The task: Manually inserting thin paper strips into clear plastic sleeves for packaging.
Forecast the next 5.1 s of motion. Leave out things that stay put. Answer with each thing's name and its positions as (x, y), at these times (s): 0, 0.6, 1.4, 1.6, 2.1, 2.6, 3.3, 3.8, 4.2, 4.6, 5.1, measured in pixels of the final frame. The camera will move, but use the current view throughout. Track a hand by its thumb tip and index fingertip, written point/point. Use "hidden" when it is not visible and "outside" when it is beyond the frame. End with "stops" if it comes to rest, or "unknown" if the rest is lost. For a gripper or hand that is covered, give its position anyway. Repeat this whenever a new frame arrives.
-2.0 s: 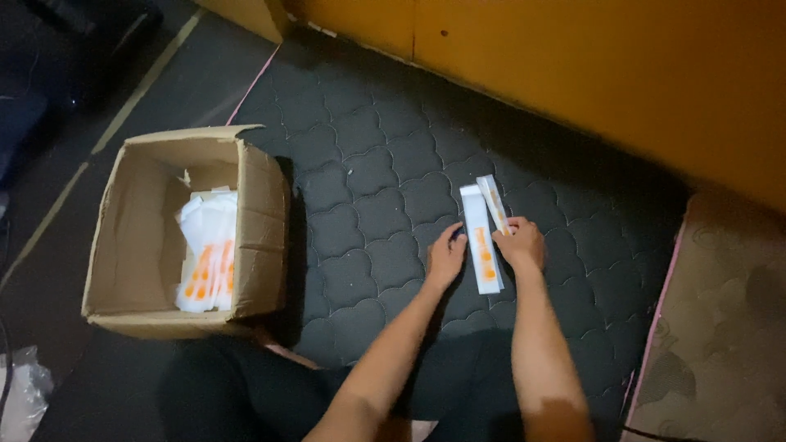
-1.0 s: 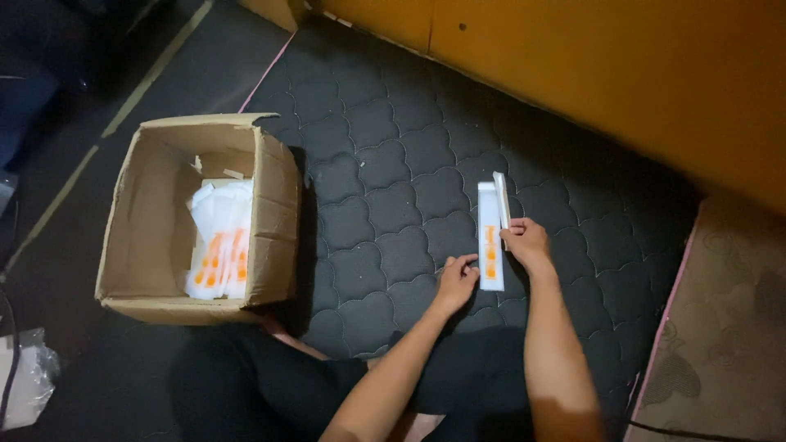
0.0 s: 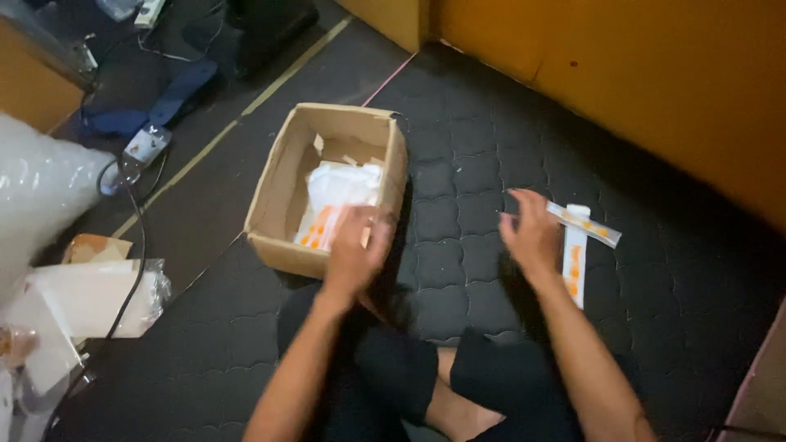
empty clear sleeve with orange print: hidden hidden hidden (362, 209) (343, 200) (388, 227) (471, 280) (467, 276) (465, 275) (460, 274) (467, 276)
left hand: (384, 223)/(383, 212) (334, 215)/(323, 194) (343, 205)/(331, 190) (342, 185)/(338, 175) (339, 173)/(345, 172) (351, 199)/(360, 200) (418, 267)/(425, 264) (418, 263)/(425, 260) (424, 260)/(426, 259) (416, 259)/(420, 259) (436, 324)/(443, 321)
right hand: (507, 213)/(511, 191) (346, 213)/(366, 194) (374, 199)/(386, 198) (352, 201)/(367, 197) (335, 193)/(332, 191) (412, 239)/(416, 234) (526, 285)/(529, 276) (498, 289)/(507, 287) (500, 287)/(506, 289) (496, 286)/(502, 289) (485, 236)/(491, 238)

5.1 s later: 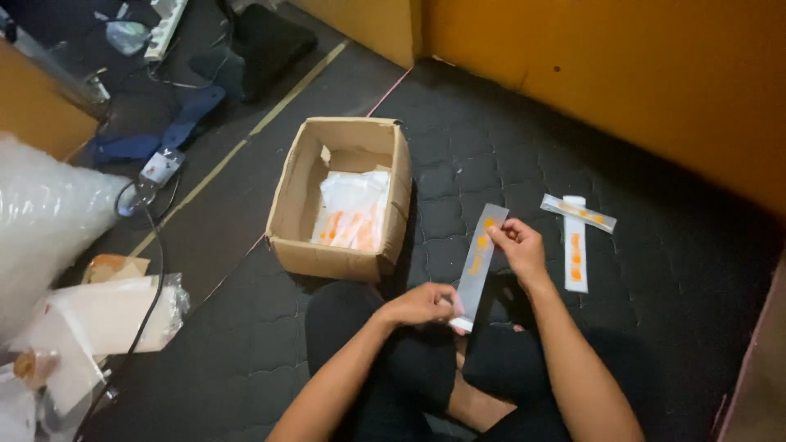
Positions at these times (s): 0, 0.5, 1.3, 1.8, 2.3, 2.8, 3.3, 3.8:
empty clear sleeve with orange print: (478, 266) (479, 272) (481, 277) (481, 261) (485, 253) (481, 230) (493, 255) (497, 263)
left hand: (453, 315)/(460, 311) (462, 320)/(479, 318) (464, 323)/(472, 331) (476, 255)/(477, 243) (482, 202)/(484, 209) (453, 189)/(454, 198) (438, 251)/(442, 250) (443, 257)/(448, 255)
right hand: (490, 228)/(495, 229) (490, 234)/(492, 234) (490, 236)/(487, 234) (484, 237)/(478, 235) (473, 263)/(469, 257) (506, 266)/(488, 264) (532, 264)/(528, 259) (490, 265)/(484, 265)

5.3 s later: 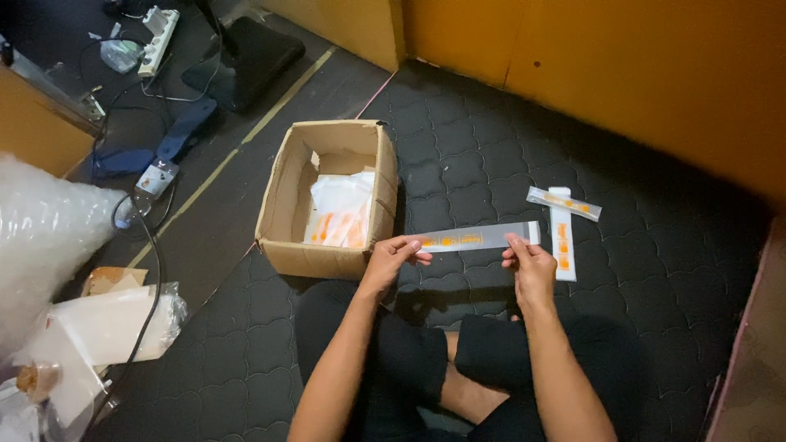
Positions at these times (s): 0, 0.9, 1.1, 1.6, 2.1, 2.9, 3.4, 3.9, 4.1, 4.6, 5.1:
empty clear sleeve with orange print: (473, 238) (467, 247) (471, 251) (470, 252) (472, 248) (458, 256) (474, 258) stops
left hand: (420, 243)/(428, 237) (461, 305)/(465, 302) (463, 307)/(468, 304) (456, 304)/(465, 301) (459, 295)/(470, 300) (447, 292)/(474, 298) (466, 303)/(462, 301) (468, 312)/(459, 305) (468, 310)/(459, 303) (468, 314)/(460, 309) (468, 316)/(462, 311)
right hand: (509, 237)/(508, 239) (469, 209)/(470, 208) (475, 215)/(475, 212) (476, 214)/(475, 211) (479, 213)/(476, 211) (471, 217)/(477, 213) (473, 218)/(476, 212) (474, 221)/(475, 218) stops

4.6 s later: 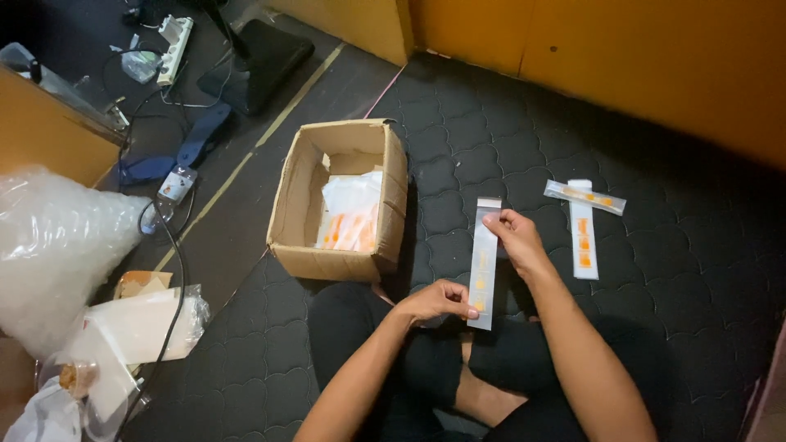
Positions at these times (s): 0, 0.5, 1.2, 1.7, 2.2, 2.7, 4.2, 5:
empty clear sleeve with orange print: (484, 263) (484, 264) (488, 273) (464, 249) (473, 248) (473, 247) (482, 251) (487, 273)
left hand: (479, 317)/(472, 311) (481, 319)/(474, 314) (454, 253)/(453, 252) (419, 236)/(421, 241) (416, 246)/(410, 247) (418, 251)/(414, 225) (441, 296)/(436, 260) (487, 334)/(494, 328)
right hand: (484, 220)/(485, 218) (484, 220)/(486, 218) (464, 256)/(461, 254) (480, 259)/(478, 250) (519, 246)/(521, 241) (519, 245)/(524, 234) (514, 223)/(532, 199) (491, 222)/(496, 216)

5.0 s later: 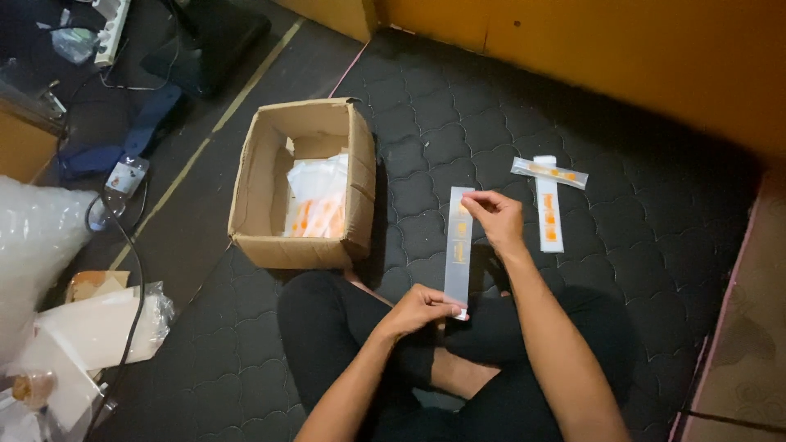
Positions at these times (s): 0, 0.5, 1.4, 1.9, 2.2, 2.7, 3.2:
empty clear sleeve with orange print: (458, 252) (453, 246) (451, 240) (436, 211) (442, 209) (450, 233) (449, 233)
left hand: (461, 312)/(467, 305) (457, 306)/(465, 296) (448, 207)/(447, 205) (428, 163)/(427, 162) (400, 175)/(400, 175) (397, 229)/(391, 227) (394, 226)/(390, 225)
right hand: (461, 201)/(465, 194) (455, 222)/(463, 187) (448, 232)/(454, 195) (441, 267)/(446, 210) (478, 255)/(477, 204) (503, 251)/(502, 233) (502, 251)/(501, 230)

